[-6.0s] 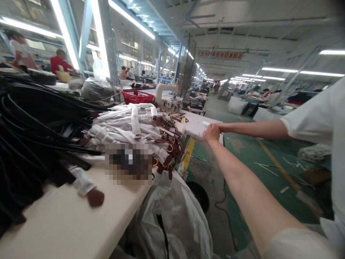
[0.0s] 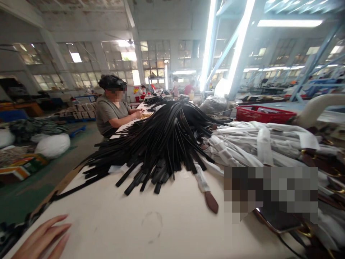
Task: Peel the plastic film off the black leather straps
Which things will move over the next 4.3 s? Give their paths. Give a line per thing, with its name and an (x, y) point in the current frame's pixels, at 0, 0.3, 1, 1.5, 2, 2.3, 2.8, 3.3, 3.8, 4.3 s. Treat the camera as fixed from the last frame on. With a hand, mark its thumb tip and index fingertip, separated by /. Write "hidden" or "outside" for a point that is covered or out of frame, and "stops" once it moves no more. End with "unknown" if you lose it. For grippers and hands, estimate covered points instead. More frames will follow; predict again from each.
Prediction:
bunch of translucent plastic sleeves: hidden outside (83, 227) (104, 219) (103, 209) (118, 214) stops
single translucent plastic sleeve: hidden hidden hidden hidden hidden (130, 184) (138, 192) (136, 186) (134, 193) (132, 190)
black leather strap: hidden hidden hidden hidden hidden hidden hidden hidden (162, 149) (152, 183)

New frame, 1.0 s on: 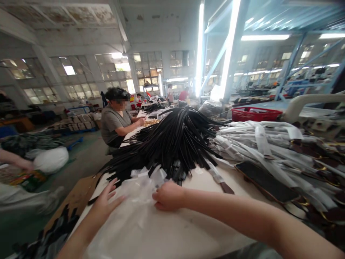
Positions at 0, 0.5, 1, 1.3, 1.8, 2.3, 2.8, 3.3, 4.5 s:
bunch of translucent plastic sleeves: (137, 212) (160, 199) (152, 195) (172, 202) stops
single translucent plastic sleeve: hidden hidden hidden (157, 181) (167, 186) (164, 182) (163, 187) (160, 186) (165, 199)
black leather strap: hidden hidden hidden hidden hidden hidden (183, 148) (181, 175) (209, 179)
left hand: (124, 190)/(117, 178) (160, 179)/(162, 177) (166, 182)/(161, 172) (157, 177)/(158, 178) (161, 181)/(166, 176) (163, 177)/(163, 182) (162, 179)/(162, 184) (161, 178)/(161, 180) (170, 187)/(169, 191)
right hand: (157, 206)/(161, 201) (170, 197)/(165, 197) (161, 231)/(156, 227) (167, 195)/(164, 196) (173, 178)/(168, 173) (173, 172)/(172, 166) (181, 160)/(189, 170) (179, 191)/(179, 199) (172, 192)/(170, 184)

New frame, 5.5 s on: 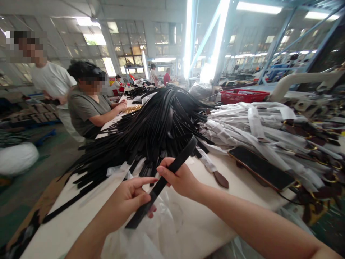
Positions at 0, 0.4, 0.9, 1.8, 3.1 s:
single translucent plastic sleeve: (151, 203) (154, 201) (158, 200) (152, 197) (148, 190)
black leather strap: (177, 164) (170, 173) (167, 178) (157, 174) (150, 190)
left hand: (154, 195)/(157, 182) (159, 190)/(156, 171) (161, 186)/(155, 167) (157, 182)/(147, 164) (158, 184)/(156, 176)
right hand: (157, 169)/(162, 177) (168, 154)/(168, 165) (164, 159)/(163, 172) (158, 165)/(159, 175) (155, 170)/(165, 173)

